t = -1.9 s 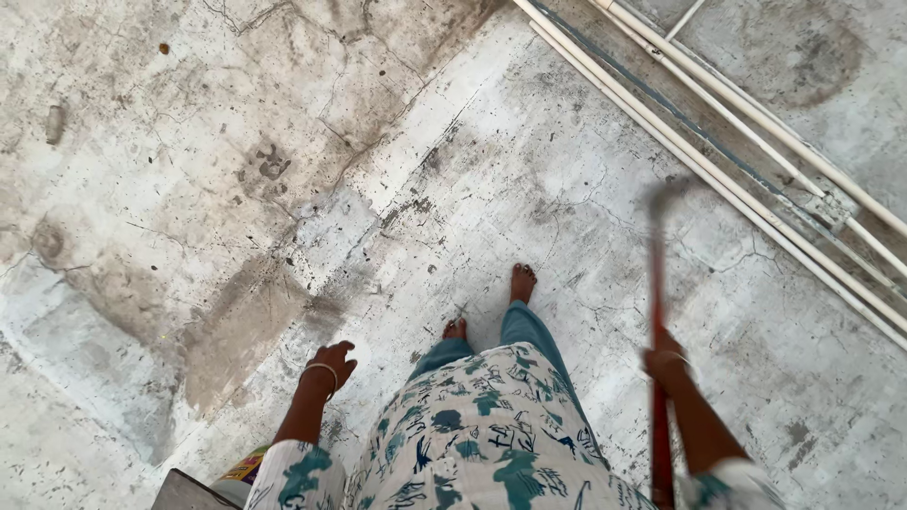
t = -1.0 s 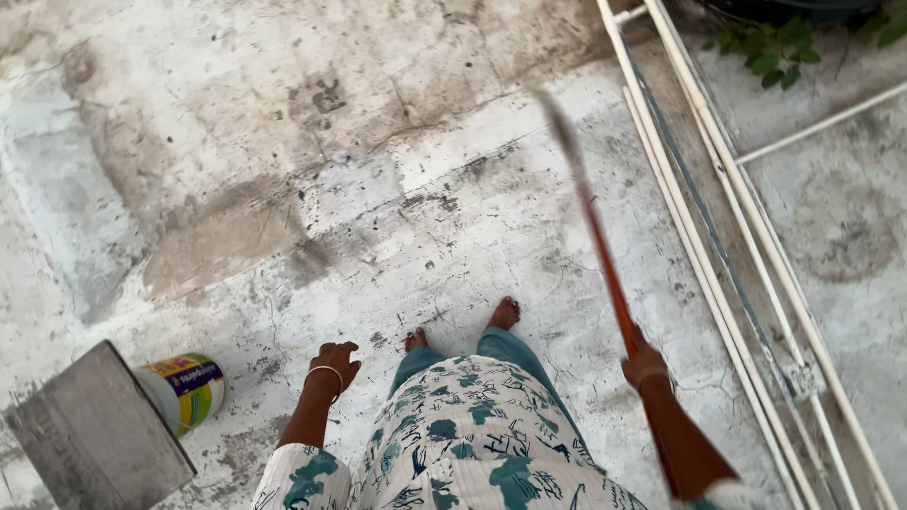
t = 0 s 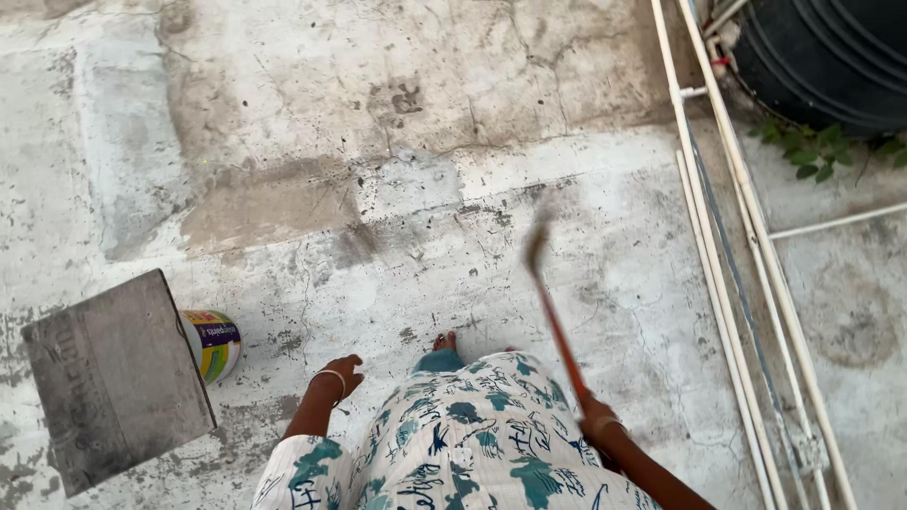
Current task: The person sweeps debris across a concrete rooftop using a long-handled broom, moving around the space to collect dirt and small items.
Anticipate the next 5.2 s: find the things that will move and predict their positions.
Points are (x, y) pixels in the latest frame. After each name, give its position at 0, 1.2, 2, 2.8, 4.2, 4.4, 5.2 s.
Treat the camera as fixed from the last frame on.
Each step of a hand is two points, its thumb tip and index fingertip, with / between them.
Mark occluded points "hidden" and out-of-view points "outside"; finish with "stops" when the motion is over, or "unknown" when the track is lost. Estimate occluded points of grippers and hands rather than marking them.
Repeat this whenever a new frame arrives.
long red-handled broom: (565, 354) (615, 189) (569, 235) (630, 113) (597, 159) (563, 105) (495, 100)
left hand: (363, 374)/(360, 361) (457, 296)/(446, 289) (624, 378)/(605, 380) (731, 311)/(711, 317) (647, 294)/(632, 301) (640, 296)/(626, 303) (630, 248)/(617, 255)
right hand: (578, 418)/(579, 384) (640, 214)/(632, 203) (651, 185)/(639, 177) (696, 73)/(679, 68) (626, 104)/(612, 113) (601, 74)/(588, 76) (542, 63)/(527, 63)

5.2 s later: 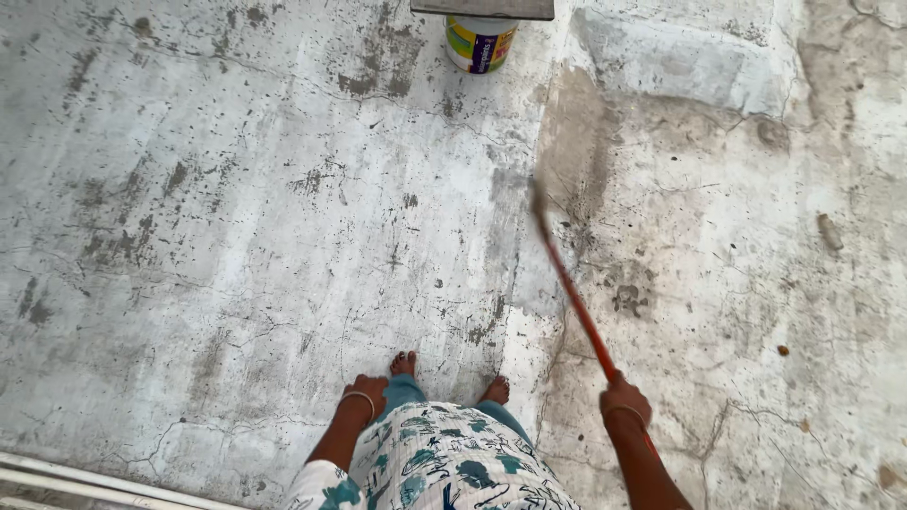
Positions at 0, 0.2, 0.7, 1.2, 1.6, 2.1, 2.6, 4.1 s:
long red-handled broom: (588, 326) (592, 321) (604, 326) (512, 351) (619, 307) (438, 302) (564, 236) (596, 146)
left hand: (385, 399)/(384, 386) (397, 413)/(394, 399) (460, 346)/(460, 308) (459, 324)/(460, 292) (423, 349)/(422, 321) (435, 279)/(427, 252) (346, 273)/(338, 248) (442, 164)/(444, 143)
right hand: (609, 386)/(615, 375) (626, 405)/(627, 384) (631, 399)/(635, 377) (555, 372)/(542, 350) (639, 370)/(642, 364) (502, 324)/(480, 303) (581, 290)/(587, 292) (622, 186)/(629, 206)

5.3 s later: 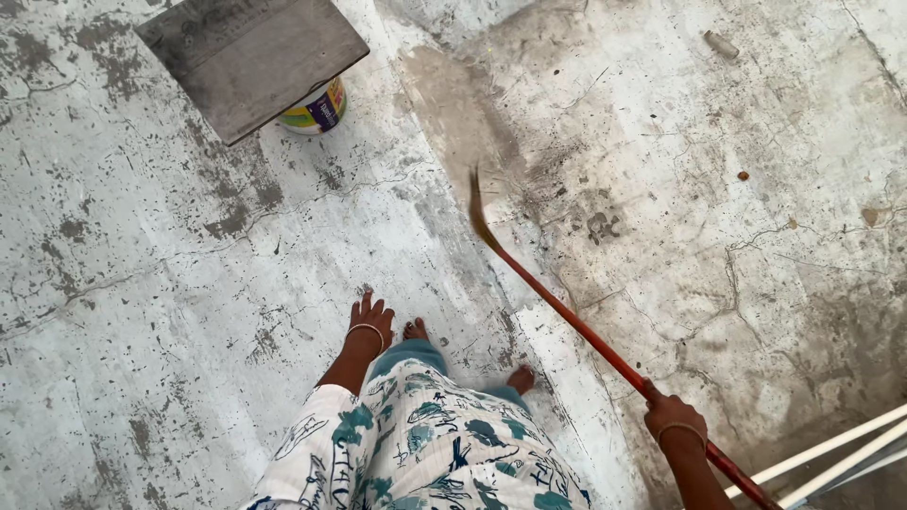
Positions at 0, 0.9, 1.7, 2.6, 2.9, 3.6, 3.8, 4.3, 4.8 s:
long red-handled broom: (595, 341) (696, 418) (721, 466) outside (581, 448) outside outside outside (773, 494)
left hand: (391, 332)/(388, 313) (481, 377)/(476, 355) (486, 366)/(486, 342) (471, 320)/(477, 307) (464, 304)/(471, 291) (518, 328)/(524, 315) (556, 354)/(564, 341) (603, 370)/(611, 356) (581, 369)/(586, 354)
right hand: (651, 403)/(645, 377) (772, 485)/(752, 450) outside outside outside/(574, 499) outside outside outside outside

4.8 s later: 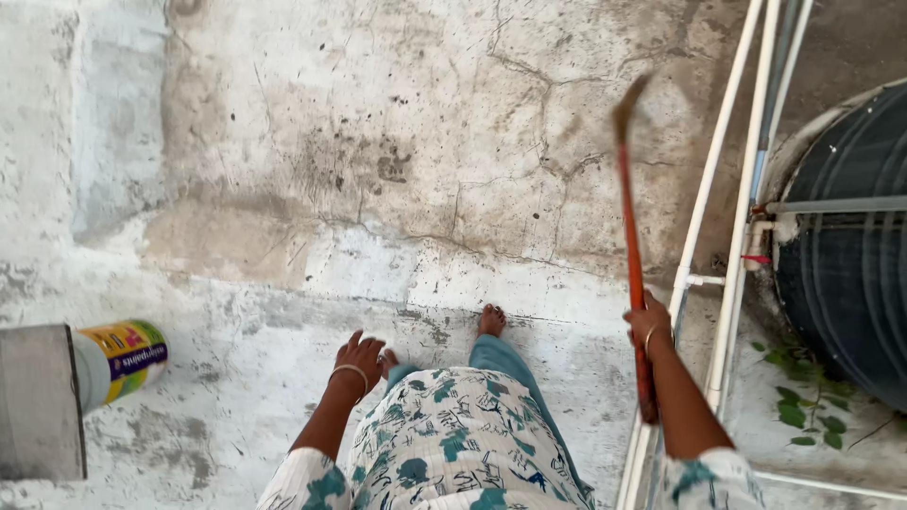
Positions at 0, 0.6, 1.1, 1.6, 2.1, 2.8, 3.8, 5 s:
long red-handled broom: (633, 255) (593, 238) (516, 251) (504, 320) (513, 338) (457, 353) (396, 271) (502, 169)
left hand: (380, 363)/(381, 343) (399, 338)/(398, 313) (342, 357)/(338, 330) (302, 377)/(296, 352) (289, 377)/(284, 354) (283, 389)/(276, 368) (281, 397)/(275, 379) (345, 306)/(335, 293)
right hand: (627, 317)/(639, 291) (593, 313)/(610, 276) (521, 301)/(531, 275) (492, 336)/(492, 340) (494, 365)/(500, 361) (452, 393)/(461, 371) (409, 310)/(416, 280) (487, 197)/(489, 195)

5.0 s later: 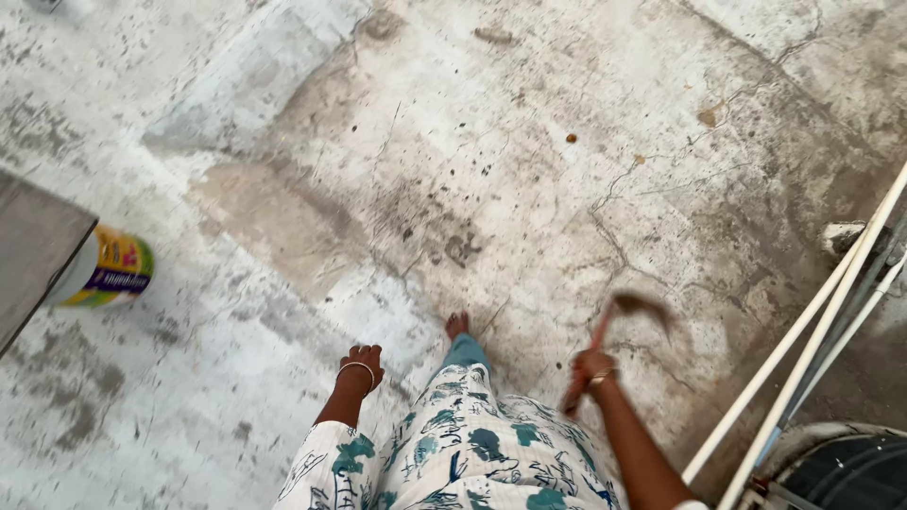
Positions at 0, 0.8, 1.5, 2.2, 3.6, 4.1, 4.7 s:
long red-handled broom: (597, 340) (645, 256) (638, 216) (592, 249) (630, 217) (628, 189) (577, 227)
left hand: (381, 371)/(376, 352) (420, 280)/(414, 262) (548, 274)/(540, 256) (531, 369)/(514, 358) (638, 393)/(613, 395) (636, 367)/(615, 364) (580, 370)/(563, 365)
right hand: (570, 354)/(572, 353) (632, 276)/(630, 277) (676, 260)/(664, 237) (723, 267)/(709, 254) (733, 195)/(740, 197) (708, 179)/(699, 176) (631, 210)/(621, 209)

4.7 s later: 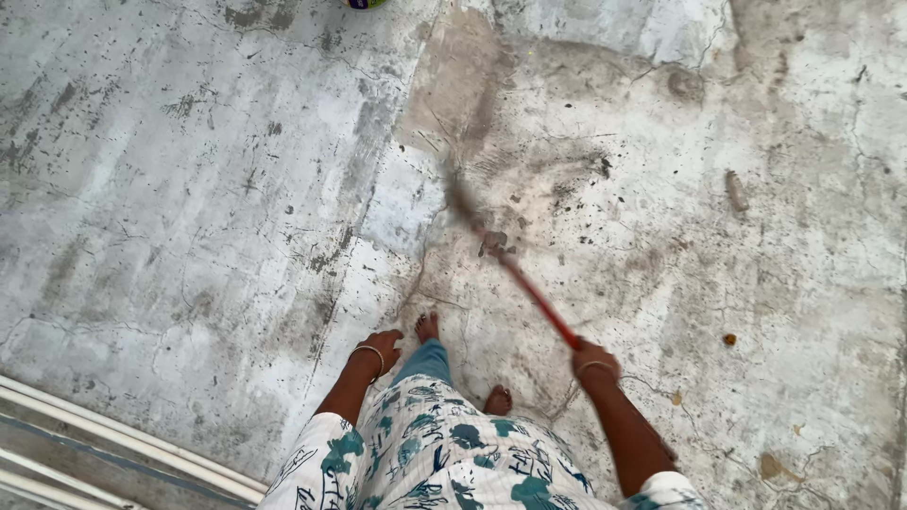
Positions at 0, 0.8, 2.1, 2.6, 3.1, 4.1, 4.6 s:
long red-handled broom: (541, 303) (544, 228) (547, 138) (514, 87) (560, 60) (523, 102) (598, 124)
left hand: (398, 351)/(399, 336) (356, 288)/(358, 278) (435, 171)/(438, 165) (389, 150)/(391, 139) (400, 87)/(409, 70) (405, 74)/(412, 68) (416, 104)/(422, 101)
right hand: (581, 347)/(581, 342) (555, 281)/(560, 272) (571, 184)/(573, 189) (543, 119)/(543, 109) (546, 127)/(562, 116) (538, 148)/(541, 140) (591, 181)/(601, 189)

